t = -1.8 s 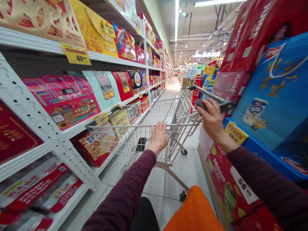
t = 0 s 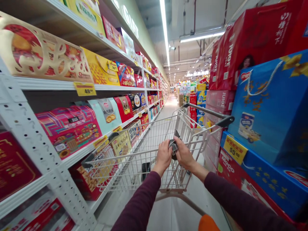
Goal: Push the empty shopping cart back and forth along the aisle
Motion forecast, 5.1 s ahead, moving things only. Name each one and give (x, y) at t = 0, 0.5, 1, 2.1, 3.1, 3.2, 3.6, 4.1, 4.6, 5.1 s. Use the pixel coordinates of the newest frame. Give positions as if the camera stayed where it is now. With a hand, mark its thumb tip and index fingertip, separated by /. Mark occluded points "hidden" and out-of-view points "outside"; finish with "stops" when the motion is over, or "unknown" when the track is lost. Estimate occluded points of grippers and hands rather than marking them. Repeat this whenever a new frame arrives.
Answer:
metal wire shopping cart: (156, 151) (157, 149) (156, 151) (158, 152) (160, 148) (160, 147) (161, 146) stops
small dark gray cleaning cloth: (173, 147) (159, 148) (156, 152) (136, 159) (126, 160) (134, 157) (151, 152) (172, 147) (157, 150) (168, 141)
left hand: (170, 147)/(171, 140) (157, 149)/(156, 143) (152, 151)/(154, 147) (131, 163)/(133, 155) (121, 161)/(123, 154) (130, 158)/(133, 152) (147, 153)/(149, 148) (169, 149)/(171, 142) (155, 151)/(157, 145) (170, 151)/(167, 139)
right hand: (177, 151)/(173, 137) (178, 152)/(173, 140) (176, 154)/(171, 143) (172, 160)/(167, 148) (176, 153)/(173, 143) (175, 154)/(173, 143) (177, 154)/(174, 143) (178, 153)/(173, 142) (182, 149)/(177, 140) (168, 151)/(163, 141)

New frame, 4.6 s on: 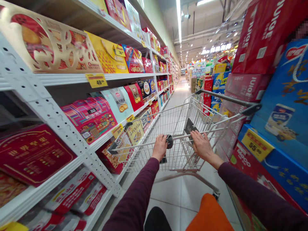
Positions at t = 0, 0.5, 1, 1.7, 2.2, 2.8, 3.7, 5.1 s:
small dark gray cleaning cloth: (169, 141) (180, 133) (198, 131) (220, 117) (200, 127) (179, 135) (169, 139) (145, 152)
left hand: (167, 143)/(168, 136) (182, 143)/(179, 131) (171, 149)/(167, 137) (169, 150)/(167, 136) (168, 150)/(167, 137) (164, 151)/(161, 138) (144, 162)/(142, 147) unknown
right hand: (195, 142)/(190, 133) (180, 143)/(176, 133) (200, 135)/(196, 129) (226, 118)/(220, 113) (201, 130)/(197, 129) (185, 138)/(178, 134) (174, 142)/(167, 138) (151, 153)/(144, 153)

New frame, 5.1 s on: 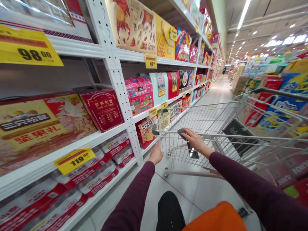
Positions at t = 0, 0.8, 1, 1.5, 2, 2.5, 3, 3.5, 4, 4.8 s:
small dark gray cleaning cloth: (182, 133) (170, 147) (164, 137) (166, 145) (178, 149) (176, 137) (180, 141) (184, 145) (185, 135) (194, 148)
right hand: (188, 137)/(181, 135) (170, 151)/(167, 152) (168, 144)/(163, 143) (170, 149)/(164, 144) (181, 157)/(175, 149) (181, 143)/(175, 143) (185, 147)/(180, 147) (188, 156)/(182, 147) (190, 143)/(183, 141) (197, 154)/(191, 153)

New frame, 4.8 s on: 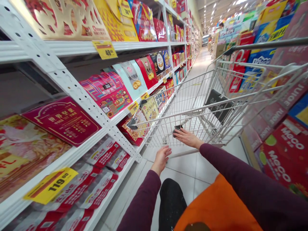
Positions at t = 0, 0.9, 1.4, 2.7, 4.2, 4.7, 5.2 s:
small dark gray cleaning cloth: (176, 133) (181, 115) (189, 116) (206, 111) (217, 123) (222, 116) (229, 111)
left hand: (168, 148)/(169, 146) (174, 127)/(175, 114) (177, 125)/(179, 112) (191, 123)/(193, 108) (200, 121)/(204, 107) (199, 122)/(201, 107) (191, 122)/(191, 107)
right hand: (180, 138)/(174, 138) (187, 124)/(179, 122) (194, 124)/(186, 122) (211, 119)/(203, 115) (223, 127)/(215, 124) (226, 124)/(218, 118) (232, 117)/(224, 111)

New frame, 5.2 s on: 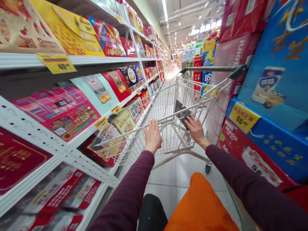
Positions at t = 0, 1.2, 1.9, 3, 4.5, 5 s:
metal wire shopping cart: (165, 124) (163, 126) (160, 126) (158, 131) (160, 127) (158, 128)
small dark gray cleaning cloth: (188, 121) (160, 131) (153, 143) (141, 150) (141, 142) (136, 147)
left hand: (157, 135)/(156, 121) (145, 142)/(142, 127) (135, 146)/(134, 132) (120, 152)/(125, 138) (126, 153)/(130, 144) (121, 158)/(126, 153)
right hand: (191, 125)/(184, 121) (166, 136)/(158, 134) (158, 147)/(151, 146) (145, 155)/(139, 156) (148, 144)/(139, 143) (143, 150)/(134, 149)

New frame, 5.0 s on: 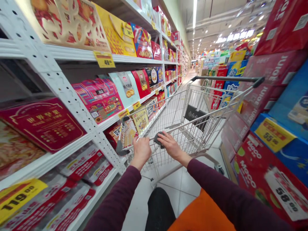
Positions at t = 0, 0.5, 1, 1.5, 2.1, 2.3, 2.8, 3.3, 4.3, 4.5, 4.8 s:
metal wire shopping cart: (182, 125) (178, 124) (177, 122) (175, 119) (175, 118) (174, 119) (173, 119) (173, 120) (173, 124) (175, 124) (177, 126)
small dark gray cleaning cloth: (158, 139) (164, 129) (163, 134) (170, 134) (180, 140) (184, 151) (179, 147) (179, 148) (185, 133) (178, 132) (178, 132)
left hand: (147, 145)/(150, 141) (157, 144)/(160, 136) (147, 153)/(148, 140) (160, 152)/(160, 137) (164, 145)/(166, 133) (165, 144)/(168, 132) (167, 143)/(169, 131) (167, 144)/(172, 133) (159, 145)/(161, 132) (163, 146)/(166, 133) (157, 144)/(159, 131)
right hand: (164, 142)/(157, 140) (170, 134)/(164, 127) (170, 140)/(163, 134) (179, 139)/(171, 133) (186, 148)/(178, 144) (188, 154)/(180, 151) (182, 153)/(176, 152) (182, 153)/(175, 152) (191, 139)/(183, 133) (183, 137)/(177, 132) (183, 136)/(177, 131)

